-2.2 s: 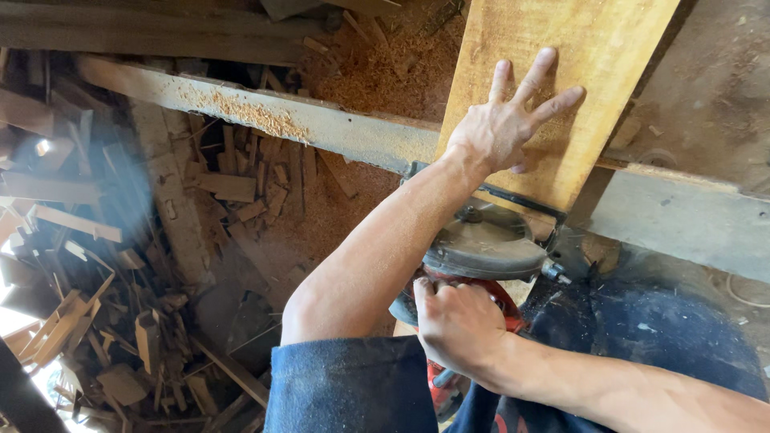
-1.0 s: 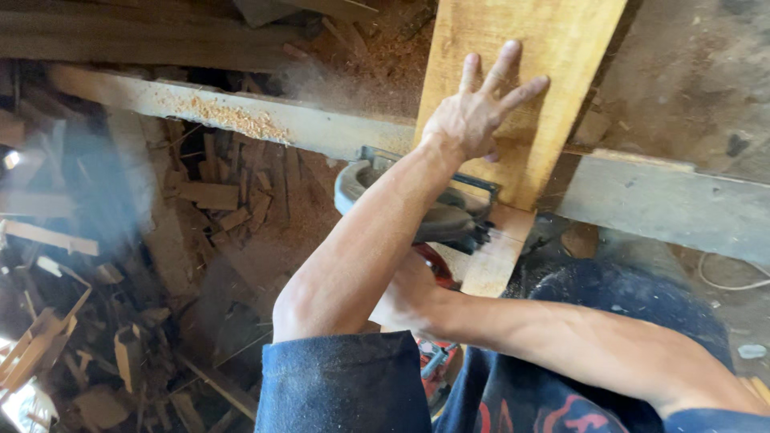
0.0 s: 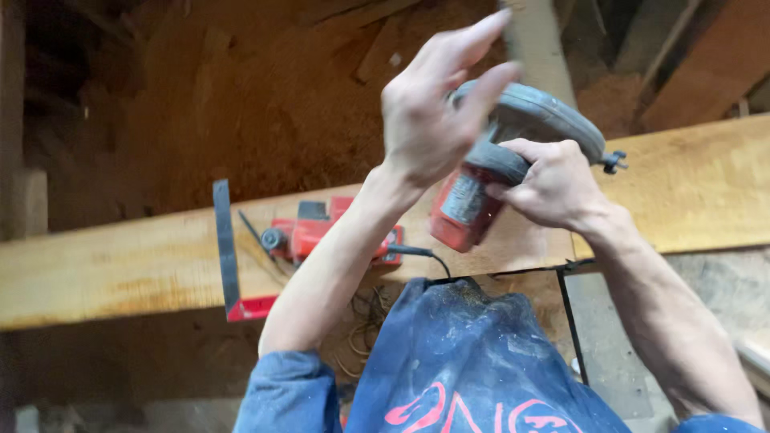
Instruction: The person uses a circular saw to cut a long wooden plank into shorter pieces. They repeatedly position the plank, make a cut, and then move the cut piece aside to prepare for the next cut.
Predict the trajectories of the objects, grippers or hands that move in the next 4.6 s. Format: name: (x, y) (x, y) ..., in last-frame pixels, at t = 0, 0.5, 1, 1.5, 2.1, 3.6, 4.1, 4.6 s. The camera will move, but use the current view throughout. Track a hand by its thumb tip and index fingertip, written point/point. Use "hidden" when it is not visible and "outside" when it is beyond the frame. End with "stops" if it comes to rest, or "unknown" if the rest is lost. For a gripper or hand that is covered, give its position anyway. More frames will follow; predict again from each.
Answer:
red and grey circular saw: (505, 150) (458, 180) (451, 182) (462, 183) (444, 175) stops
short yellow wooden plank: (692, 186) (692, 186) (692, 186) (692, 186) (692, 186) (634, 151) (646, 149) (642, 147)
red electric planer: (315, 238) (315, 238) (321, 262) (331, 251) (281, 273) stops
left hand: (512, 82)/(496, 33) (404, 221)/(392, 204) (404, 254)/(386, 238) (379, 262)/(354, 262) (570, 161)/(557, 165) (603, 120)/(589, 114) (596, 127)/(583, 118) (594, 123)/(582, 115)
right hand: (487, 188)/(490, 160) (465, 212)/(444, 186) (465, 207)/(437, 186) (481, 202)/(454, 184) (569, 149)/(589, 128) (625, 189)/(655, 199) (612, 199)/(633, 213) (605, 211)/(623, 210)

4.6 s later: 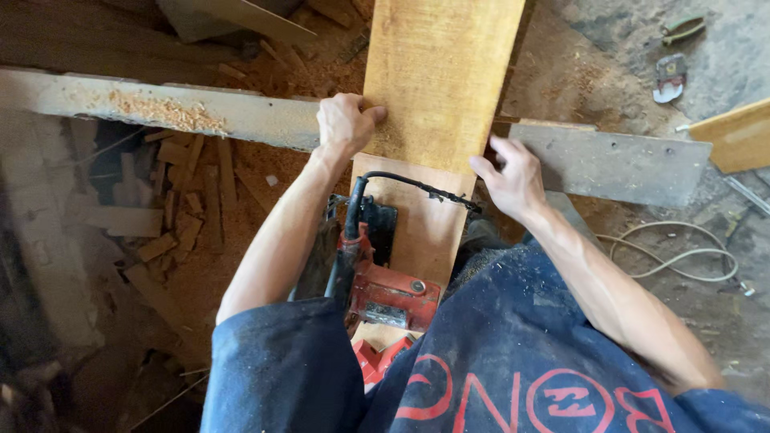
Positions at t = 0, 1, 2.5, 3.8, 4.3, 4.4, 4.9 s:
short yellow wooden plank: (442, 58) outside outside outside outside outside outside
left hand: (383, 110)/(371, 108) (405, 47)/(388, 53) (407, 51)/(380, 49) (403, 100)/(384, 95) (407, 28)/(382, 19) stops
right hand: (471, 161)/(487, 133) (504, 48)/(536, 14) (489, 84)/(511, 53) (489, 145)/(506, 129) (481, 68)/(502, 54) stops

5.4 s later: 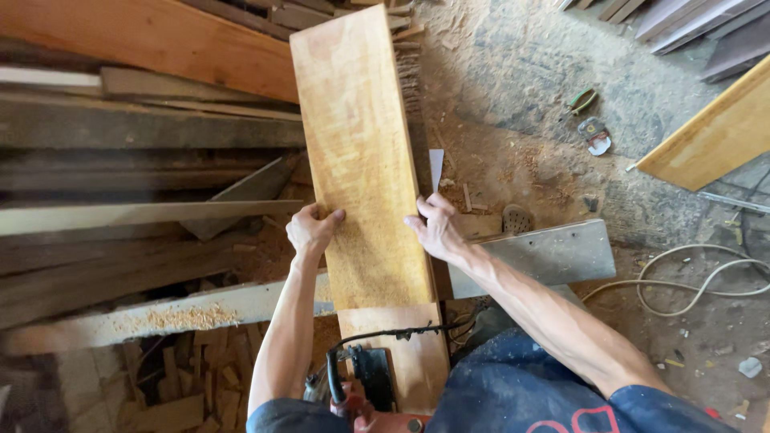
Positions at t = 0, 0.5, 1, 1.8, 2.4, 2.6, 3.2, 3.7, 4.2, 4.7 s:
short yellow wooden plank: (363, 166) (367, 166) (372, 178) (373, 180) (370, 190) (368, 197) (370, 213) (370, 210) (366, 164) (374, 156)
left hand: (343, 214)/(324, 208) (341, 213)/(320, 208) (341, 185)/(330, 189) (342, 183)/(323, 182) (357, 236)/(334, 228) (360, 243)/(339, 237) (361, 246)/(340, 241) (362, 247)/(342, 244) (364, 247)/(335, 236) (365, 245)/(348, 245)
right hand: (407, 221)/(418, 204) (406, 221)/(417, 200) (393, 146)/(409, 117) (399, 147)/(412, 115) (426, 245)/(433, 218) (424, 249)/(430, 230) (428, 253)/(425, 236) (429, 251)/(428, 235) (428, 253)/(443, 248) (434, 263)/(443, 240)

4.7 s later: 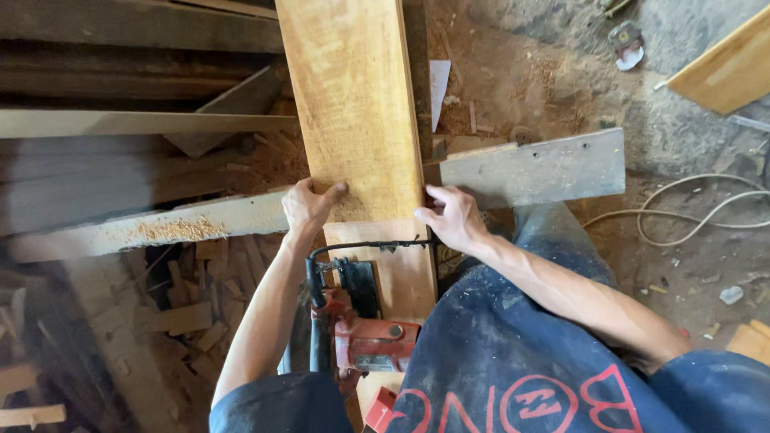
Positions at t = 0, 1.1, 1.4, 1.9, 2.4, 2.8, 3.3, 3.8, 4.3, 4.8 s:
red and grey circular saw: (349, 331) (349, 331) (349, 331) (343, 351) (394, 311) (459, 286) (469, 290) (456, 281) (452, 280) (446, 280)
short yellow wooden plank: (353, 84) (334, 49) (329, 99) (312, 199) (312, 199) (348, 161) (350, 155) (346, 141) (345, 139) (342, 135)
left hand: (344, 188)/(326, 187) (340, 187)/(316, 193) (327, 204)/(292, 191) (277, 251)/(241, 232) (316, 213)/(292, 187) (372, 207)/(378, 142) (368, 213)/(381, 153) stops
right hand: (417, 211)/(429, 186) (412, 215)/(422, 198) (387, 231)/(394, 206) (351, 366)/(339, 363) (406, 376)/(374, 358) (448, 364)/(428, 323) (467, 357)/(439, 319) (453, 352)/(431, 318) (451, 355)/(425, 319) (442, 356)/(417, 318)

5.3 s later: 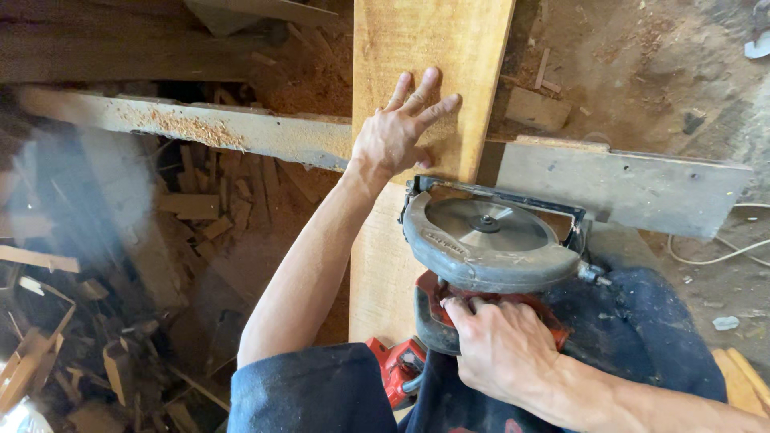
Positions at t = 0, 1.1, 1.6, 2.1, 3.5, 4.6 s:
red and grey circular saw: (488, 262) (467, 258) (456, 259) (450, 256) (441, 256) (429, 253)
short yellow wooden plank: (428, 66) (418, 74) (413, 77) (416, 79) (417, 87) (419, 87)
left hand: (420, 166)/(458, 98) (420, 172)/(476, 86) (419, 175)/(481, 89) stops
right hand: (472, 345)/(449, 298) (450, 344)/(429, 294) (437, 341)/(417, 293) (431, 337)/(413, 289) (419, 336)/(401, 287) (408, 329)/(387, 285)

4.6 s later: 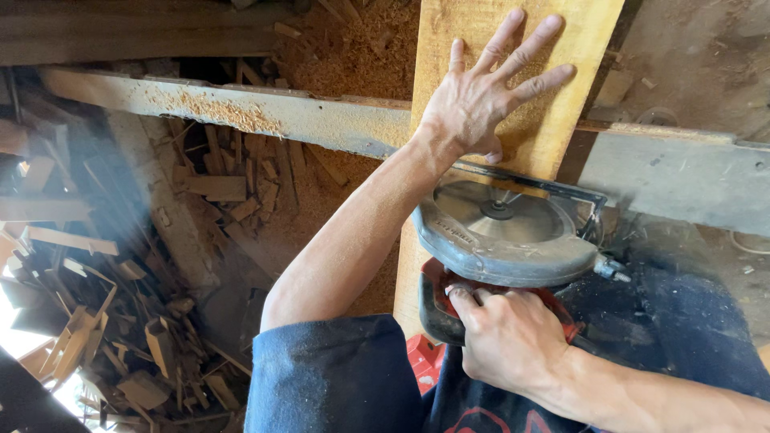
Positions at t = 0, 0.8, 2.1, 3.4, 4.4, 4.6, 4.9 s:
red and grey circular saw: (499, 250) (480, 249) (464, 249) (438, 231) (345, 208) (336, 228) (328, 289)
short yellow wooden plank: (511, 66) (515, 63) (524, 50) (523, 52) (526, 24) outside (488, 188)
left hand: (490, 162)/(575, 65) (490, 160)/(573, 66) (499, 163)/(583, 63) (499, 166)/(579, 66) (496, 159)/(580, 53) (514, 134)/(570, 57) (462, 177)/(377, 141)
right hand: (482, 332)/(455, 285) (459, 328)/(436, 280) (433, 320)/(422, 282) (379, 300)/(393, 286) (327, 299)/(321, 269) (332, 298)/(324, 267) (371, 323)/(338, 306)

